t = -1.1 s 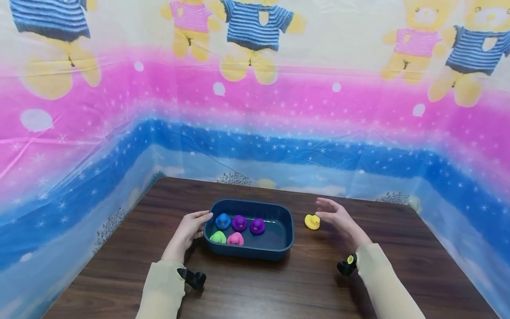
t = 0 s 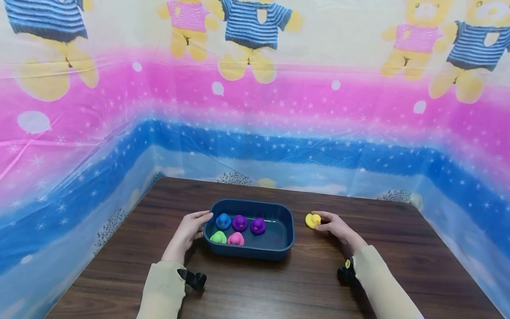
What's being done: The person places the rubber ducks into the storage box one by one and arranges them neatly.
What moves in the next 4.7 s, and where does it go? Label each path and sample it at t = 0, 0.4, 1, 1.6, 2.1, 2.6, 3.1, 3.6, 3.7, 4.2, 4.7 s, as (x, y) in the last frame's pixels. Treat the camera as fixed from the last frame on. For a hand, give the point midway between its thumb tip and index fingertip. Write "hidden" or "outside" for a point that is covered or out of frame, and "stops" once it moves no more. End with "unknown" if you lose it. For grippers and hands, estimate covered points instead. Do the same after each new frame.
yellow rubber duck: (313, 221) (315, 221) (319, 216) (322, 215) (316, 205) (297, 199) (272, 207) (261, 222) (260, 225) (258, 233) (256, 236)
right hand: (305, 216) (305, 215) (309, 212) (311, 211) (306, 200) (288, 195) (265, 205) (255, 219) (255, 222) (252, 229) (250, 233)

